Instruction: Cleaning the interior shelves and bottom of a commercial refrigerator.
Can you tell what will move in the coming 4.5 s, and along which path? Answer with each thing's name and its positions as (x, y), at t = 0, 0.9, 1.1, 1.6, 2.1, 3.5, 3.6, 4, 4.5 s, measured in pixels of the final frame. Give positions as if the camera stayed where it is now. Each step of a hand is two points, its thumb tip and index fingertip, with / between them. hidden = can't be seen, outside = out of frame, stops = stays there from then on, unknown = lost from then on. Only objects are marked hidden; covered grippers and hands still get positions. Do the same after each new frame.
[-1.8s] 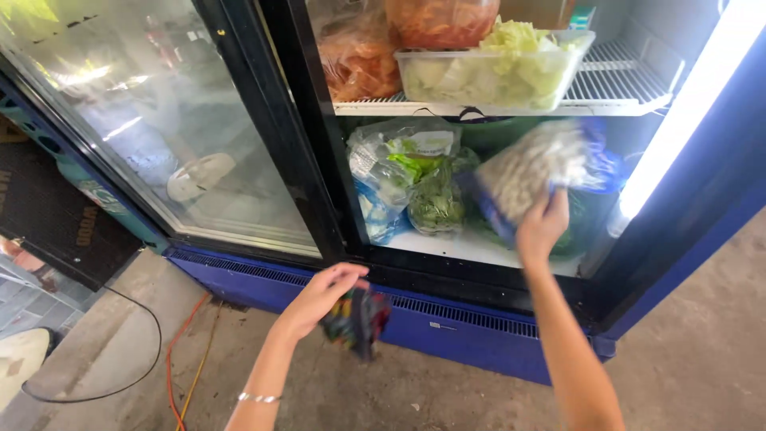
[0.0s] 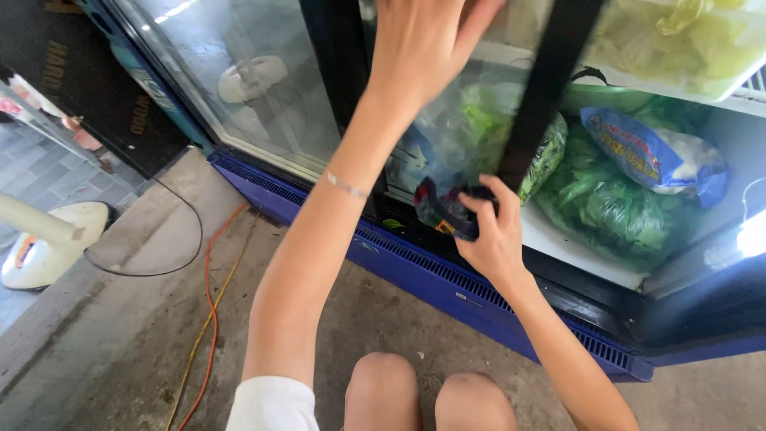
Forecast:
dark patterned cleaning cloth: (452, 208) (493, 292) (585, 346) (394, 249) outside hidden hidden hidden hidden
black-framed sliding glass door: (449, 102) (574, 167) (571, 104) (571, 104) (571, 104) (571, 104) (571, 104) hidden hidden
small crumpled grayish plastic bag: hidden hidden (369, 426) (287, 318) (165, 158) hidden outside outside outside
left hand: (486, 10)/(461, 14) (460, 220)/(495, 210) (376, 315)/(390, 308) (375, 406)/(373, 388) (180, 167)/(200, 166) outside outside outside outside
right hand: (459, 226)/(470, 190) (512, 301)/(498, 285) (595, 348)/(592, 337) (399, 252)/(391, 239) outside unknown

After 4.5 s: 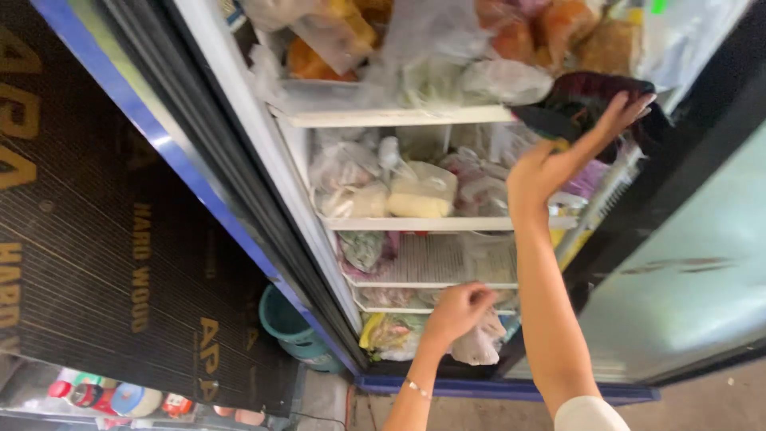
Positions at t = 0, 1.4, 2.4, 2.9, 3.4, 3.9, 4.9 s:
dark patterned cleaning cloth: (589, 110) (541, 258) (503, 316) (467, 348) (473, 356) (530, 260) (398, 265)
small crumpled grayish plastic bag: (478, 340) (420, 306) (441, 354) (439, 370) (437, 386) (420, 267) (338, 300)
small cup of yellow-green sauce: hidden hidden (466, 329) (442, 332) (438, 292) (419, 129) hidden
left hand: (496, 303)/(491, 300) (419, 283)/(426, 281) (448, 326)/(452, 329) (439, 329)/(432, 322) (439, 353)/(433, 353) (407, 149)/(399, 153) (347, 248)/(350, 240)
right hand: (556, 140)/(607, 105) (528, 264)/(521, 258) (516, 323)/(508, 315) (472, 357)/(470, 355) (468, 362)/(465, 359) (574, 267)/(535, 233) (404, 275)/(412, 244)

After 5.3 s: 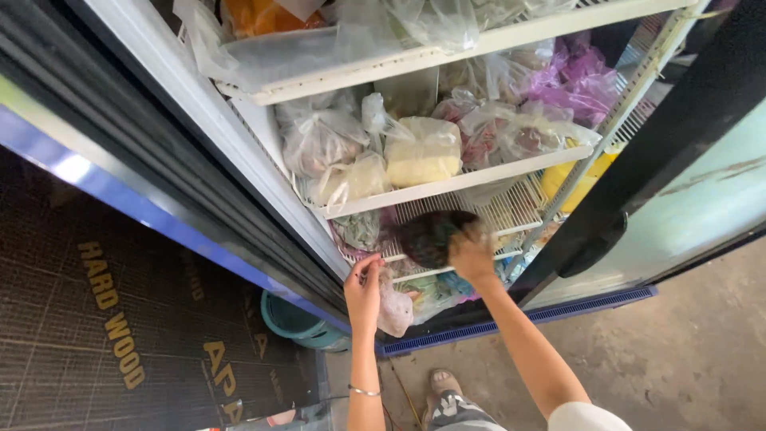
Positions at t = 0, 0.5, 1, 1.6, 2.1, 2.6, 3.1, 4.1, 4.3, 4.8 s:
dark patterned cleaning cloth: (433, 237) (402, 241) (415, 238) (481, 222) (495, 234) (421, 253) (427, 265) (446, 296) stops
small crumpled grayish plastic bag: (394, 309) (405, 264) (409, 290) (417, 321) (423, 310) (414, 292) (406, 312) (405, 308) (407, 276) (400, 277)
yellow plastic bag of vegetables: (415, 293) (415, 293) (415, 293) (415, 293) (415, 293) (415, 293) (415, 293) (415, 293) (400, 303) (395, 305)
left hand: (375, 263)/(379, 257) (384, 253)/(390, 253) (391, 283)/(404, 279) (402, 313)/(411, 307) (410, 303)/(418, 300) (409, 291)/(404, 285) (399, 309)/(395, 300) (397, 303)/(395, 297) (400, 272)/(401, 266) (404, 274)/(394, 270)
right hand: (451, 245)/(453, 234) (411, 268)/(402, 242) (424, 242)/(419, 226) (492, 241)/(480, 225) (503, 250)/(510, 232) (423, 264)/(422, 253) (430, 266)/(423, 263) (453, 299)/(449, 289) (408, 311)/(402, 302) (443, 296)/(438, 292)

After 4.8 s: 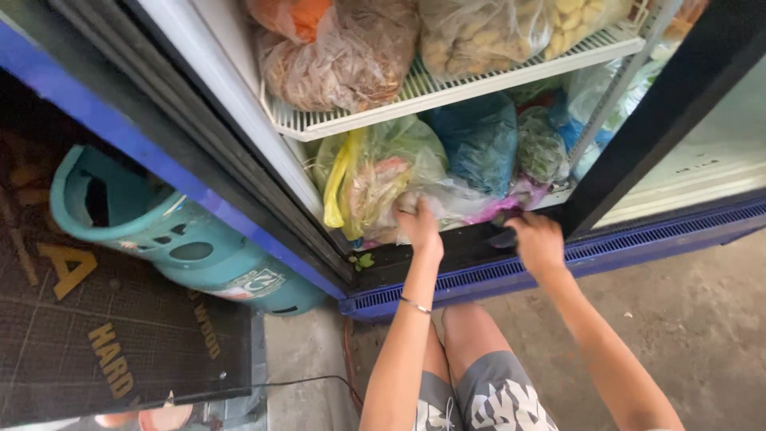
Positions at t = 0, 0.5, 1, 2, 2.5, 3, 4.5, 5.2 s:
dark patterned cleaning cloth: (505, 230) (362, 258) (370, 272) (385, 262) (386, 257) (406, 248) (485, 229) (526, 235)
small crumpled grayish plastic bag: (413, 206) (417, 201) hidden hidden hidden hidden (403, 218) (437, 233)
yellow plastic bag of vegetables: (378, 177) (385, 175) (388, 180) (386, 186) (386, 179) (399, 178) (369, 189) (395, 197)
left hand: (420, 198)/(403, 195) (428, 195)/(404, 191) (415, 200)/(411, 194) (417, 198)/(397, 193) (417, 201)/(396, 190) (426, 195)/(407, 192) (405, 209)/(392, 202) (443, 234)/(418, 225)
right hand: (504, 239)/(492, 231) (377, 276)/(368, 265) (388, 277)/(381, 265) (394, 217)/(413, 203) (390, 226)/(403, 216) (381, 273)/(385, 255) (502, 224)/(508, 224) (528, 260)/(526, 231)

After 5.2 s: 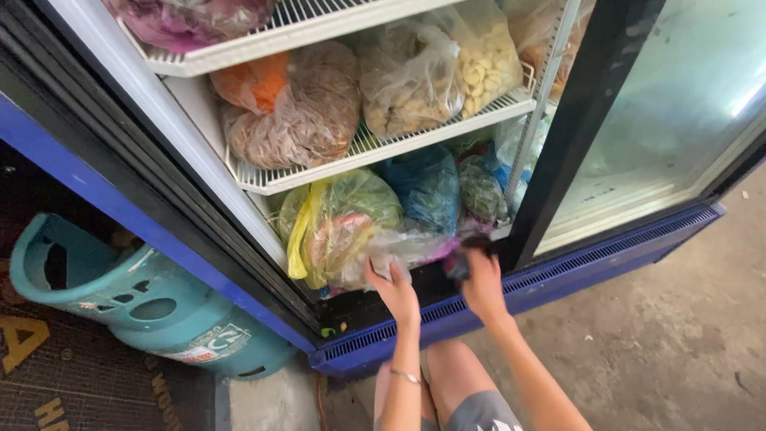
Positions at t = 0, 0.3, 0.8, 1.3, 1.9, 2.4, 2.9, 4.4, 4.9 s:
dark patterned cleaning cloth: (467, 255) (458, 244) (466, 192) (484, 76) hidden hidden hidden hidden hidden
small crumpled grayish plastic bag: (388, 263) (406, 289) (405, 304) (381, 182) hidden hidden hidden hidden hidden
left hand: (394, 264)/(370, 258) (401, 290)/(382, 287) (394, 296)/(389, 292) (357, 171)/(341, 171) unknown
right hand: (472, 278)/(465, 251) (465, 261)/(459, 244) (409, 287)/(411, 280) (493, 74)/(495, 55) unknown

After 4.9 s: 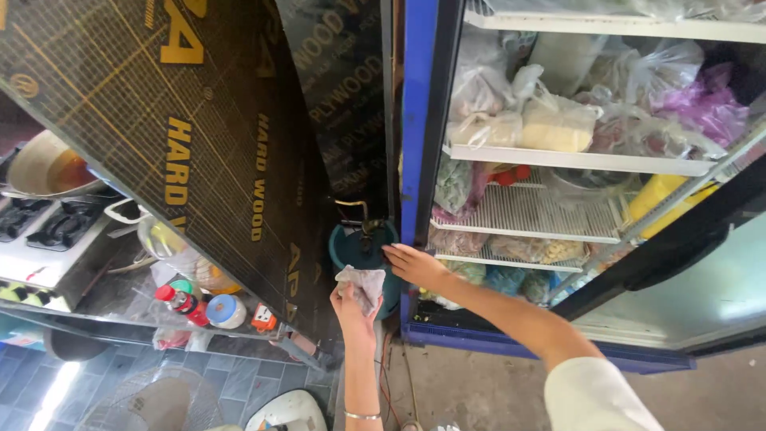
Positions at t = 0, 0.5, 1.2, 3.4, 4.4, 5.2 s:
dark patterned cleaning cloth: (389, 255) (701, 161) (725, 286) hidden outside outside
small crumpled grayish plastic bag: (360, 286) (481, 272) (613, 287) hidden hidden hidden
left hand: (347, 285)/(344, 282) (463, 265)/(461, 263) (606, 273)/(598, 267) outside outside outside
right hand: (411, 268)/(394, 258) (667, 185)/(694, 162) (684, 261)/(716, 263) outside outside outside

